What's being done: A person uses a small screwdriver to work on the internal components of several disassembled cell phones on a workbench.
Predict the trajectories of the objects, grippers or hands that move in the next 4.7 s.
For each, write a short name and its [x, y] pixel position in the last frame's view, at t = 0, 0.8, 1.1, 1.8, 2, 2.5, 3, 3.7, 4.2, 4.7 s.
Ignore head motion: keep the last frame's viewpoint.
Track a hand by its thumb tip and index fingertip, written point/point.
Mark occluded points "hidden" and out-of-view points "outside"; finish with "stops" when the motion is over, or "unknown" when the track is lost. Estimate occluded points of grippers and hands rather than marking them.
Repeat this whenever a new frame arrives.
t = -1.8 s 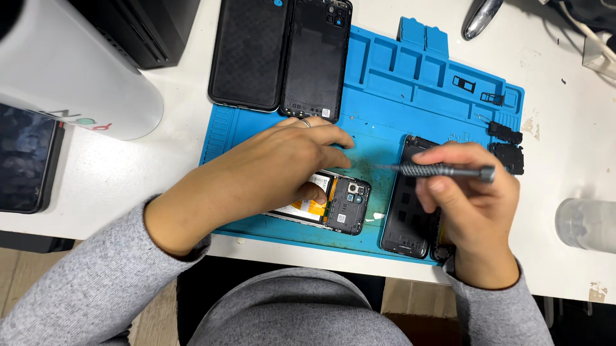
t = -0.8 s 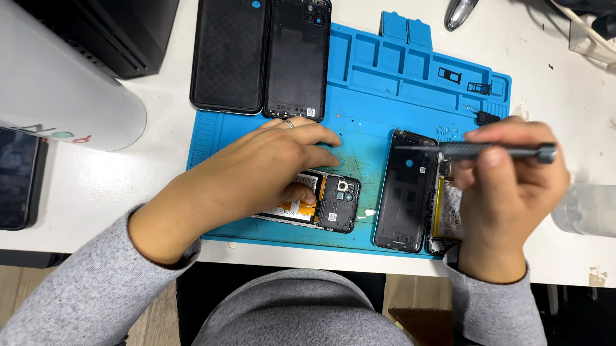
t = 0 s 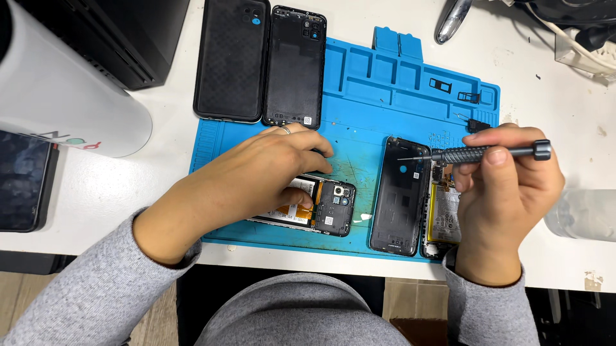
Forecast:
small gray metal screwdriver: [476, 154] [480, 157] [489, 154] [478, 150] [478, 149] [479, 151] [479, 154] [479, 154] [479, 154] [450, 153]
left hand: [300, 202]/[325, 176] [322, 132]/[316, 135] [316, 137]/[319, 151] [337, 152]/[348, 151] [343, 186]/[348, 183] [325, 225]/[342, 234] [325, 221]/[344, 227] [333, 225]/[347, 231] [338, 231]/[344, 229] [315, 226]/[333, 183]
right hand: [495, 146]/[479, 145] [503, 148]/[483, 146] [508, 148]/[488, 144] [495, 137]/[477, 139] [496, 137]/[479, 138] [492, 137]/[477, 138] [491, 138]/[477, 142] [486, 138]/[473, 140] [486, 137]/[473, 139] [453, 148]/[453, 138]

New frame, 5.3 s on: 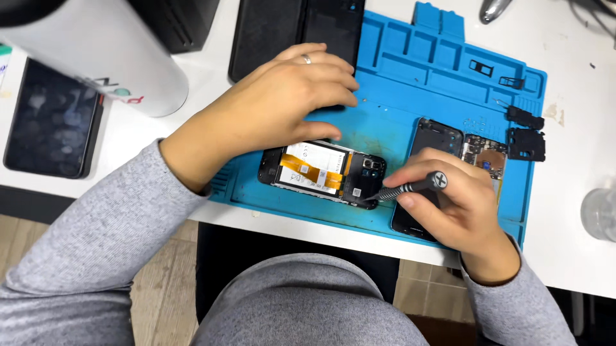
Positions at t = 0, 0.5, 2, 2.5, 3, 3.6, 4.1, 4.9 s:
small gray metal screwdriver: [404, 189] [394, 190] [384, 197] [387, 208] [391, 199] [388, 200] [383, 203] [388, 199]
left hand: [341, 145]/[355, 105] [337, 138]/[348, 112] [339, 140]/[347, 114] [339, 142]/[345, 116] stops
right hand: [400, 190]/[390, 183] [390, 192]/[382, 184] [379, 202]/[365, 191] [395, 209]/[376, 199] [393, 197]/[388, 186] [381, 202]/[388, 198] [375, 208]/[370, 198] [375, 202]/[367, 195]

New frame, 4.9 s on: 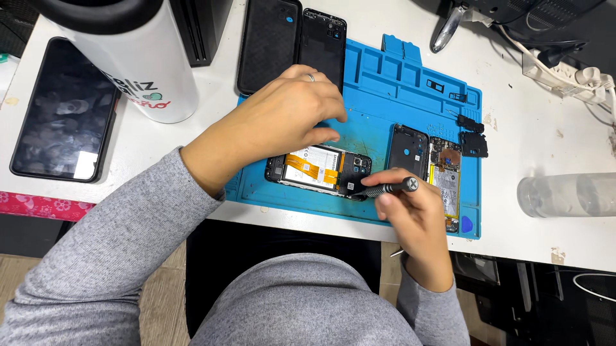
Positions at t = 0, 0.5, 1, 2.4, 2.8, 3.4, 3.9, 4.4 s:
right hand: [376, 191]/[367, 187] [383, 176]/[405, 210] [379, 195]/[364, 190] [370, 183]/[363, 190] [374, 187]/[362, 180] [372, 190]/[361, 188] [373, 174]/[364, 174] [365, 187]/[358, 183]

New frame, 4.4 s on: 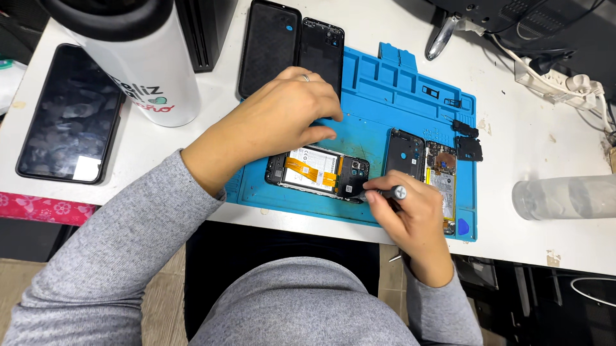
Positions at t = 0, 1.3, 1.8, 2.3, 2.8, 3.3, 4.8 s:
small gray metal screwdriver: [379, 194] [378, 193] [374, 189] [376, 196] [360, 195] [377, 198] [378, 195]
left hand: [333, 136]/[336, 123] [332, 135]/[336, 120] [328, 139]/[332, 123] [298, 117]/[310, 91] [309, 122]/[315, 95] [313, 112]/[316, 93] [294, 118]/[307, 89]
right hand: [364, 190]/[358, 186] [366, 186]/[354, 181] [367, 181]/[372, 199] [380, 191]/[359, 181] [357, 193]/[356, 196] [384, 191]/[364, 187] [373, 189]/[366, 186]

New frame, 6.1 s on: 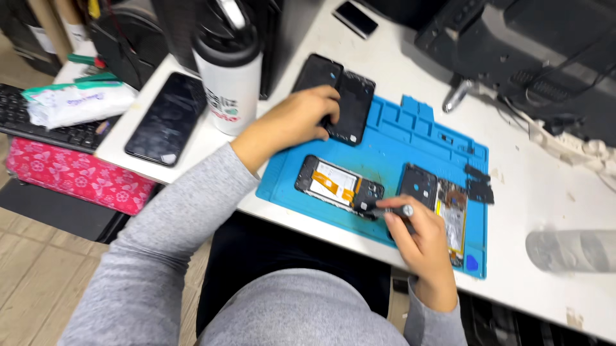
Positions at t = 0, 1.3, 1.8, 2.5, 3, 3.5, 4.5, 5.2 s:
small gray metal screwdriver: [388, 210] [398, 207] [390, 205] [392, 207] [393, 206] [392, 205] [431, 192] [421, 218]
left hand: [323, 142]/[333, 126] [338, 135]/[345, 114] [337, 135]/[344, 117] [338, 131]/[346, 114] [340, 134]/[345, 115] [342, 133]/[347, 115] [340, 132]/[348, 111] [345, 123]/[350, 96]
right hand: [390, 213]/[378, 209] [396, 199]/[388, 205] [383, 199]/[376, 202] [384, 203]/[374, 206] [391, 194]/[400, 236] [383, 201]/[381, 204] [428, 189]/[407, 190] [426, 214]/[414, 213]

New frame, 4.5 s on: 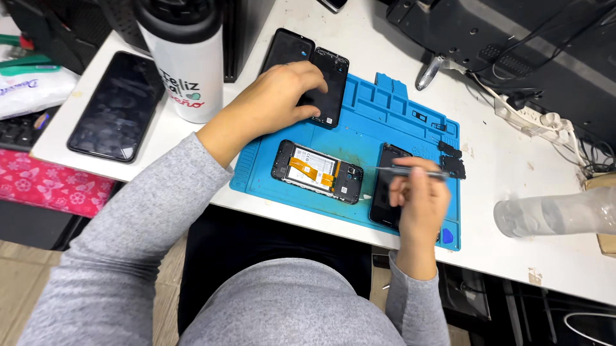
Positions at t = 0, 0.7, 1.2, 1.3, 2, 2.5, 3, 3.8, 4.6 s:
small gray metal screwdriver: [411, 171] [402, 197] [395, 198] [394, 197] [387, 192] stops
left hand: [316, 114]/[324, 92] [322, 104]/[325, 75] [321, 106]/[325, 77] [322, 105]/[326, 78] [322, 107]/[325, 80] stops
right hand: [408, 168]/[387, 170] [407, 194]/[395, 193] [398, 192]/[388, 193] [398, 192]/[388, 193] [375, 185]/[373, 188] [382, 176]/[376, 166] [376, 185]/[387, 183] [389, 191]/[379, 187] [380, 180]/[384, 183]

